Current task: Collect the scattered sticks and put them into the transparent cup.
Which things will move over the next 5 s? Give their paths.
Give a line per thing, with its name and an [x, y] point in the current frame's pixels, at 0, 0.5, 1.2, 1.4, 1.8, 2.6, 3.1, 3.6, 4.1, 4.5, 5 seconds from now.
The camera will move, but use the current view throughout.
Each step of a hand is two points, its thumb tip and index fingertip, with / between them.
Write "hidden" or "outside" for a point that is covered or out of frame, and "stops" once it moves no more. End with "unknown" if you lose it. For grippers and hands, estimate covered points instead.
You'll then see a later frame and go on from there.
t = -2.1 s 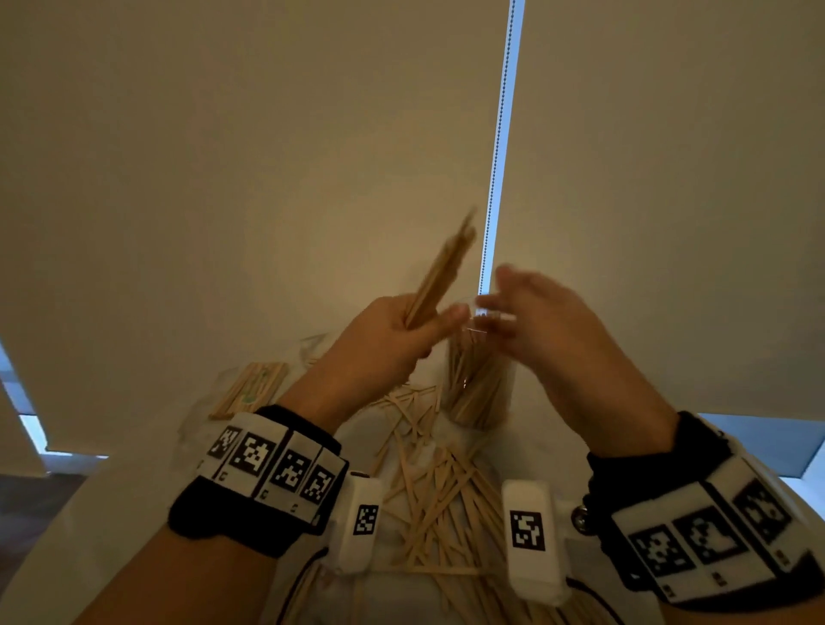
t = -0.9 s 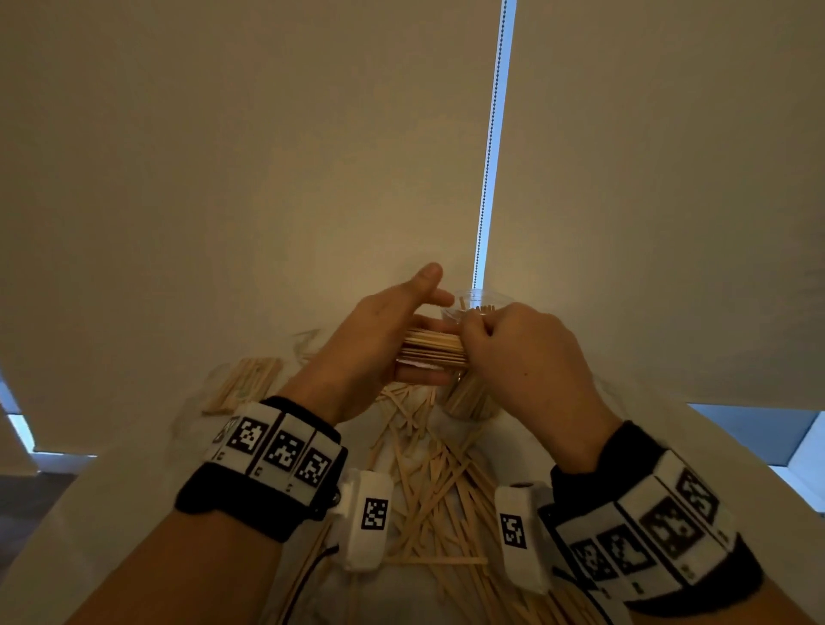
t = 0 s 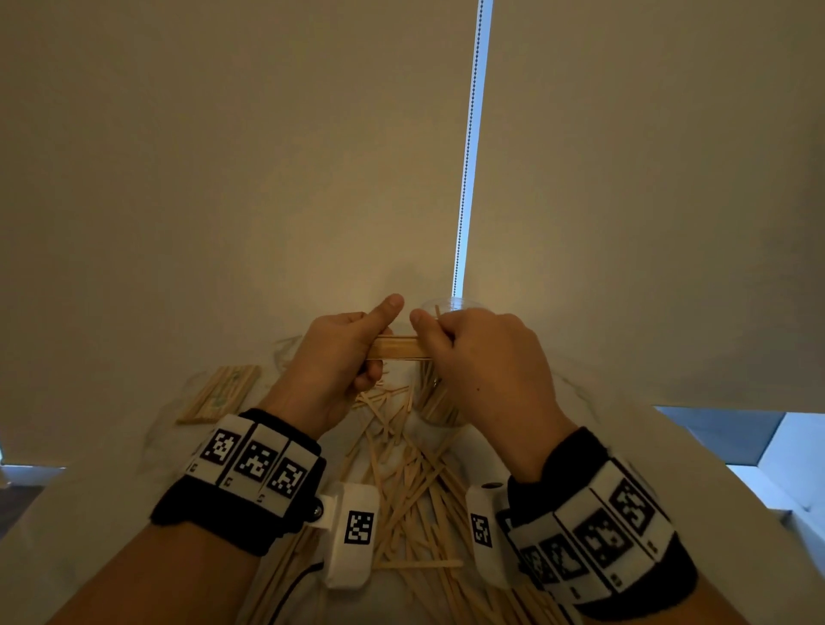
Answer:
bundle of wooden sticks: [405, 348] [485, 289] [451, 316] [449, 329] hidden hidden hidden hidden hidden hidden hidden
bundle of wooden sticks: hidden hidden hidden hidden hidden [484, 594] [446, 544] [462, 517] [468, 459] [387, 416] [333, 348]
left hand: [399, 296]/[388, 338] [419, 332]/[404, 338] [469, 357]/[431, 312] [465, 360]/[431, 313] [463, 363]/[427, 316] [364, 551]/[284, 550] [335, 587]/[313, 578] [299, 564]/[283, 578] [308, 473]/[308, 489] [421, 345]/[418, 394] [341, 317]/[358, 338]
right hand: [417, 307]/[442, 358] [493, 253]/[518, 285] [436, 294]/[469, 287] [450, 309]/[446, 316] [432, 296]/[436, 304] [443, 536]/[538, 558] [445, 575]/[465, 541] [474, 511]/[492, 541] [456, 463]/[459, 480] [388, 430]/[383, 439] [375, 415]/[375, 424]

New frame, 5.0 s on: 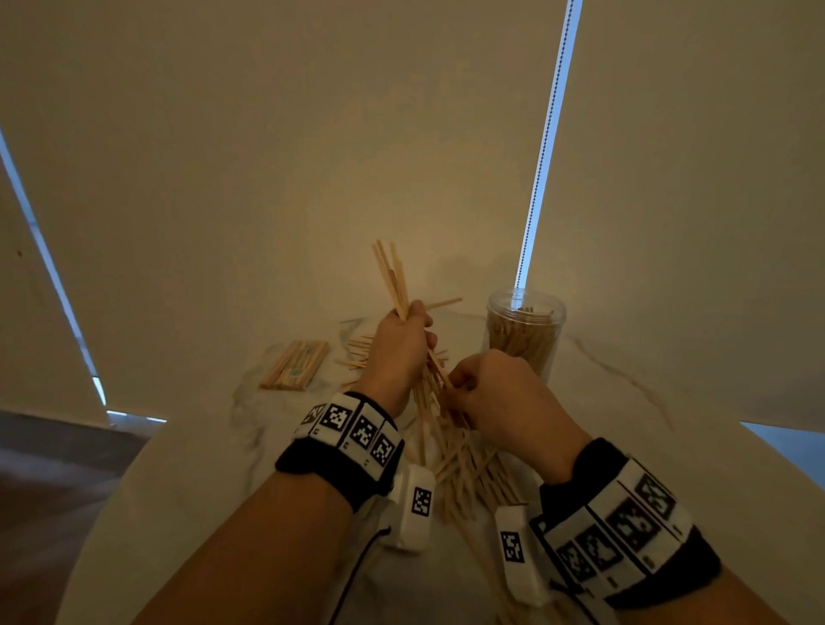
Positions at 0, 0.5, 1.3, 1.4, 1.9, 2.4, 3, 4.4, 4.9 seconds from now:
bundle of wooden sticks: [410, 329] [426, 288] [464, 299] [445, 296] [385, 280] [432, 268] [513, 310] [503, 333] [495, 342]
left hand: [417, 301]/[431, 322] [446, 265]/[459, 298] [473, 263]/[491, 309] [451, 256]/[471, 299] [383, 238]/[404, 277] [442, 239]/[455, 278] [534, 325]/[497, 358] [441, 250]/[439, 264] [512, 285]/[490, 330]
right hand: [448, 396]/[447, 405] [497, 304]/[494, 304] [475, 311]/[510, 301] [465, 326]/[496, 319] [447, 394]/[452, 381] [461, 370]/[459, 378] [513, 283]/[555, 235] [542, 308]/[557, 349] [519, 294]/[522, 343]

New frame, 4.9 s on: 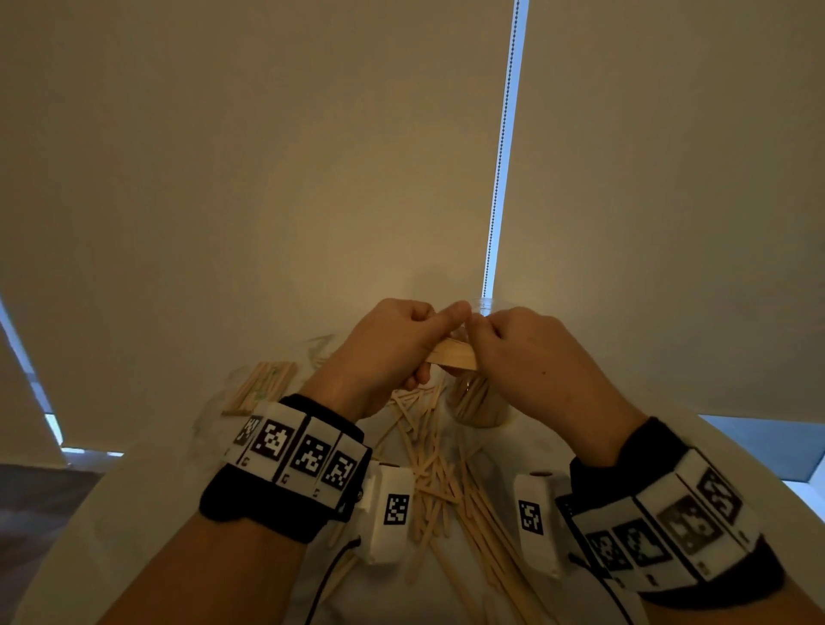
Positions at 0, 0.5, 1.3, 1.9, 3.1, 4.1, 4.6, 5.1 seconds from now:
bundle of wooden sticks: [454, 354] [448, 333] [521, 310] hidden [483, 312] hidden hidden hidden
bundle of wooden sticks: hidden hidden hidden hidden hidden [484, 541] [494, 572] [490, 585]
left hand: [467, 297]/[449, 342] [444, 271]/[460, 319] [441, 305]/[457, 317] [505, 354]/[457, 296] [500, 357]/[456, 301] [386, 522]/[311, 525] [375, 556]/[332, 553] [364, 571]/[342, 554]
right hand: [474, 306]/[481, 353] [476, 293]/[487, 350] [540, 271]/[556, 326] [483, 306]/[491, 299] [487, 296]/[483, 294] [609, 535]/[662, 560] outside outside

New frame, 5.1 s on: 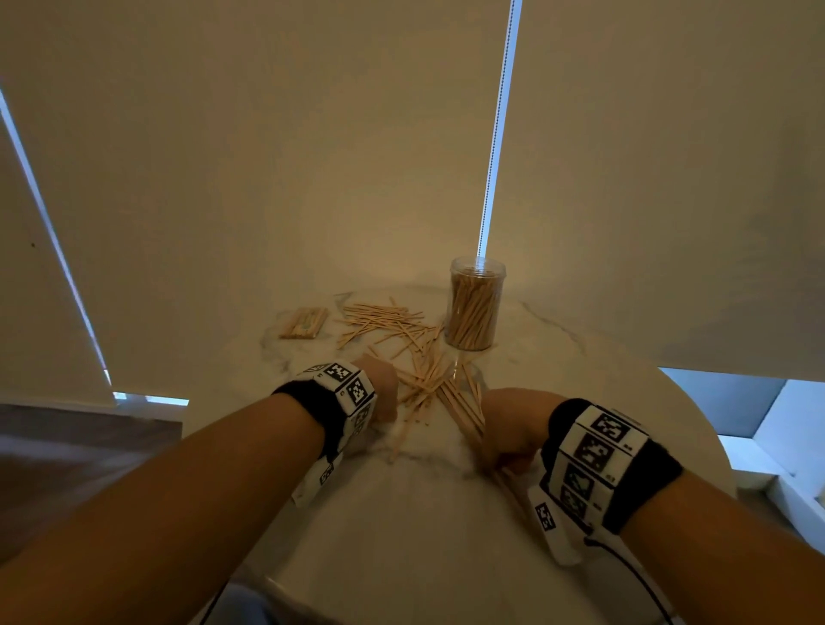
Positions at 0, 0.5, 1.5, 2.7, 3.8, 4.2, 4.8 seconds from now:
bundle of wooden sticks: [469, 415] [474, 412] [449, 374] [452, 396] [415, 392] [428, 396] [457, 391]
left hand: [391, 414]/[377, 407] [387, 406]/[372, 400] [439, 304]/[439, 347] [439, 332]/[412, 359] [258, 402]/[242, 401] [354, 367]/[345, 379] [381, 381]/[375, 369]
right hand: [485, 461]/[506, 452] [495, 459]/[512, 453] [453, 385]/[455, 389] [460, 307]/[457, 327] [389, 395]/[425, 384] [419, 402]/[436, 395] [448, 405]/[459, 396]

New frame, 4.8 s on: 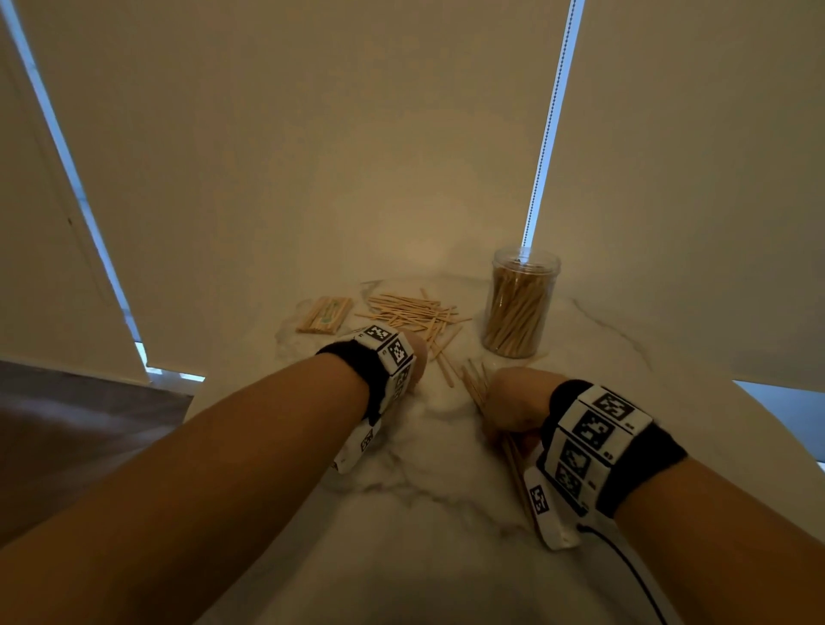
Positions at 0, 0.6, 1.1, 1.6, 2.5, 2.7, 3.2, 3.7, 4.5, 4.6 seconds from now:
bundle of wooden sticks: [496, 415] [497, 320] [480, 272] [492, 263] [480, 254] [447, 251] [465, 216] [495, 291] [503, 260] [499, 264]
left hand: [406, 390]/[399, 375] [432, 317]/[436, 330] [451, 256]/[465, 263] [480, 251]/[502, 257] [488, 236]/[501, 277] [456, 217]/[462, 247] [492, 218]/[471, 250] [498, 311]/[481, 317] [443, 195]/[464, 236] [461, 202]/[491, 245]
right hand: [485, 431]/[498, 418] [486, 328]/[488, 333] [470, 286]/[469, 291] [484, 275]/[482, 276] [490, 269]/[499, 259] [464, 310]/[487, 287] [489, 281]/[486, 289] [509, 232]/[498, 289] [560, 242]/[565, 274] [544, 240]/[544, 278]

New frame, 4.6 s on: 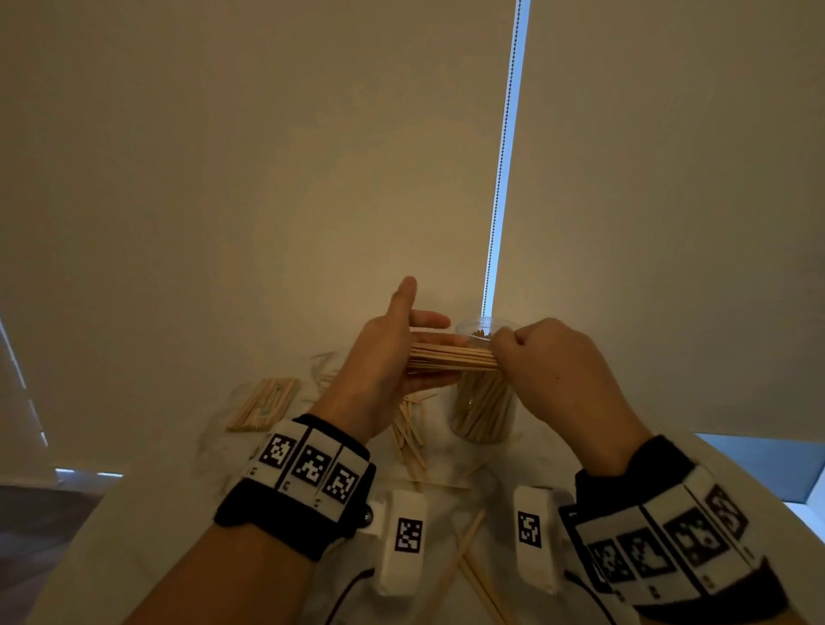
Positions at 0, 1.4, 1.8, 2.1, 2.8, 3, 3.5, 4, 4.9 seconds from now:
bundle of wooden sticks: [462, 357] [505, 332] [495, 329] [488, 328] [472, 325] hidden hidden hidden hidden
small bunch of wooden sticks: [480, 586] [480, 586] [480, 586] [480, 586] [480, 586] [480, 586] [480, 586] [480, 586] [528, 611]
left hand: [412, 283]/[450, 328] [512, 367]/[455, 310] [512, 367]/[461, 317] [507, 369]/[460, 319] [503, 372]/[462, 326] [491, 373]/[455, 321] [464, 464]/[448, 448] [437, 459]/[435, 463] [364, 511]/[362, 522]
right hand: [510, 322]/[515, 367] [493, 306]/[521, 301] [481, 321]/[483, 323] [467, 326]/[485, 328] [480, 318]/[485, 326] [471, 321]/[483, 329] [497, 435]/[489, 442] [514, 505]/[546, 506] [493, 613]/outside

